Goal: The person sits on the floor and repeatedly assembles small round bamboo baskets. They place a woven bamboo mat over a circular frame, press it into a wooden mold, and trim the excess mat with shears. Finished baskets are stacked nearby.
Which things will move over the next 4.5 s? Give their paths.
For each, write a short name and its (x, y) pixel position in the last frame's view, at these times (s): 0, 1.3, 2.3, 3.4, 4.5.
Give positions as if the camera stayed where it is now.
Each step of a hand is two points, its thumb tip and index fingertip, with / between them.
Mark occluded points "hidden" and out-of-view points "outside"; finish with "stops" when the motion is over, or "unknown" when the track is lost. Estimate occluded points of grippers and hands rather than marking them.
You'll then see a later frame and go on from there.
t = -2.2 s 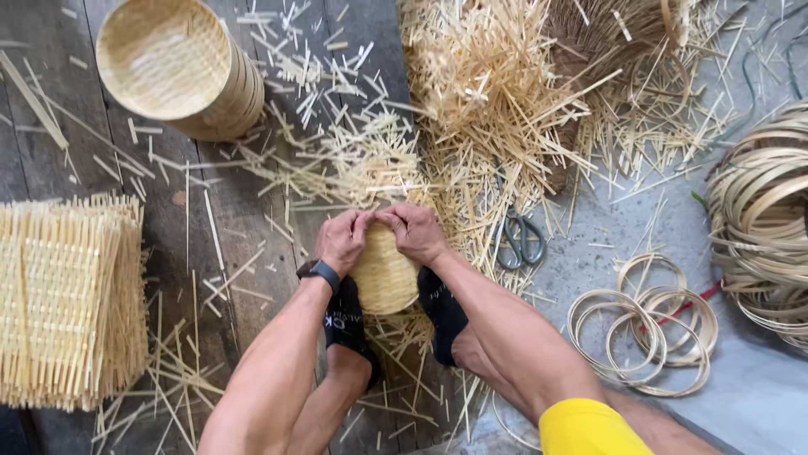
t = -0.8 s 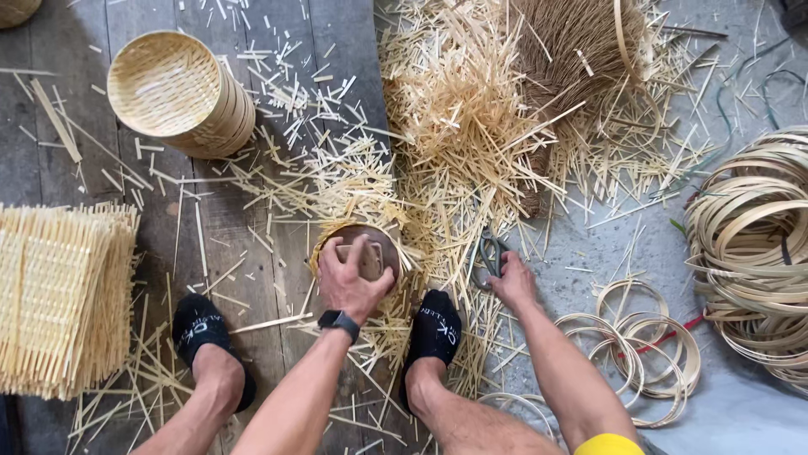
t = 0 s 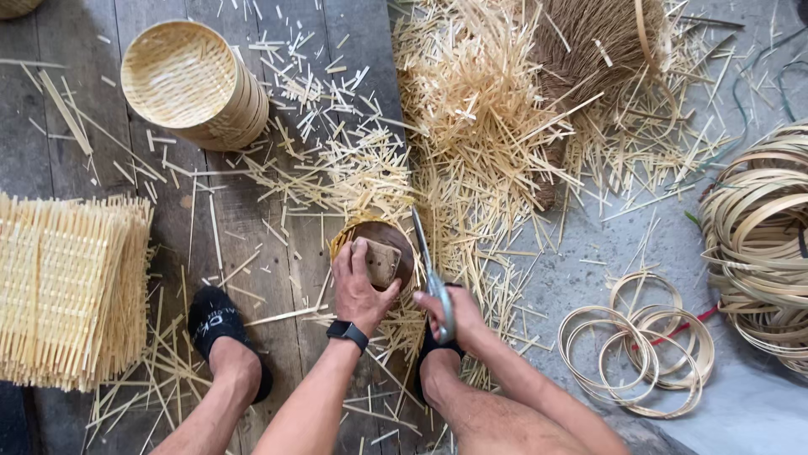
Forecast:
small round woven bamboo basket: (371, 259) (381, 260) (382, 262) (380, 264) (382, 273)
gray-green metal shears: (433, 281) (451, 251) (454, 257) (443, 247) (440, 253)
left hand: (395, 284)/(362, 237) (401, 283)/(370, 240) (388, 294)/(382, 243) (403, 293)/(407, 266) (393, 294)/(377, 243)
right hand: (418, 295)/(427, 310) (467, 269)/(484, 250) (460, 270)/(476, 262) (454, 263)/(473, 240) (460, 261)/(472, 253)

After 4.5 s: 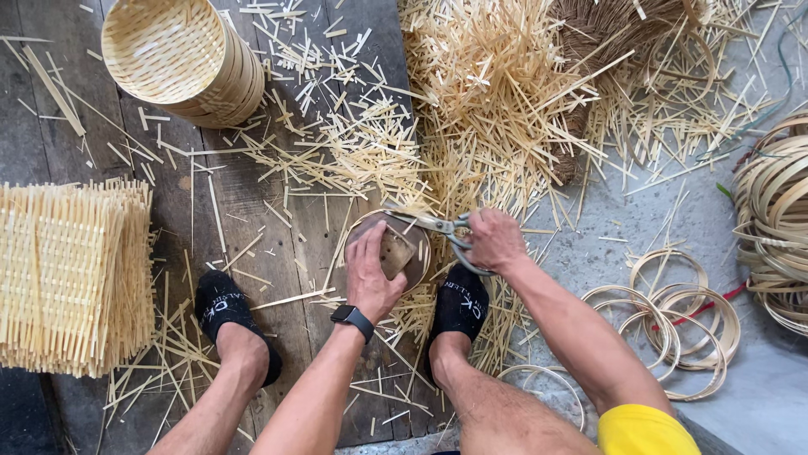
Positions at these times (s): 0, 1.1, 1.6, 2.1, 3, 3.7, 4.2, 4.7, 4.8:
small round woven bamboo basket: (386, 252) (390, 260) (390, 263) (391, 263) (371, 245) (347, 243) (335, 224) (114, 2) (122, 20)
round wooden mold with block handle: (388, 252) (389, 264) (389, 265) (391, 263) (389, 248) (430, 261) (420, 268) stops
gray-green metal shears: (448, 229) (485, 210) stops
left hand: (398, 273)/(381, 220) (385, 222)/(380, 217) (363, 209)/(363, 224) (355, 262)/(350, 260) (360, 257)/(354, 235) (304, 213)/(320, 233) (360, 262)/(366, 243) (150, 72)/(159, 58) (147, 78)/(161, 63)
right hand: (469, 237)/(481, 229) (450, 248)/(460, 228) (422, 247)/(433, 240) (427, 252)/(429, 254) (410, 263)/(431, 222) (447, 270)/(434, 242) (445, 274)/(431, 250) (441, 273)/(425, 256) (442, 272)/(426, 257)

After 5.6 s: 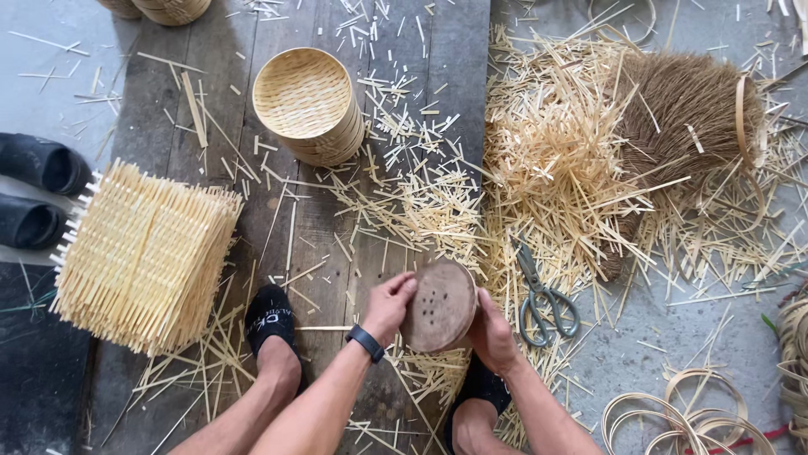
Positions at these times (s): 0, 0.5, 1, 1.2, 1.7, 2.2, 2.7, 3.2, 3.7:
round wooden mold with block handle: (438, 306) (422, 296) (422, 294) (415, 293) hidden hidden hidden hidden hidden
square woven bamboo mat: (139, 255) (150, 246) (116, 227) (236, 213) (427, 290) (427, 286) (440, 287) stops
bunch of thin bamboo rings: (654, 436) (654, 436) (654, 436) (654, 436) (654, 436) (654, 436) (669, 443) (660, 347) (659, 321)
left hand: (417, 279)/(416, 271) (214, 257)/(145, 230) (126, 233)/(121, 224) (238, 253)/(243, 249) (386, 297)/(361, 270) (381, 285)/(366, 270) (315, 265)/(305, 256) (318, 260)/(310, 252) (328, 253)/(320, 243)
right hand: (487, 295)/(452, 288) (460, 321)/(450, 329) (464, 317)/(452, 325) (475, 305)/(457, 306) (463, 301)/(467, 294) (482, 301)/(493, 291) outside (661, 387)/(664, 396) outside

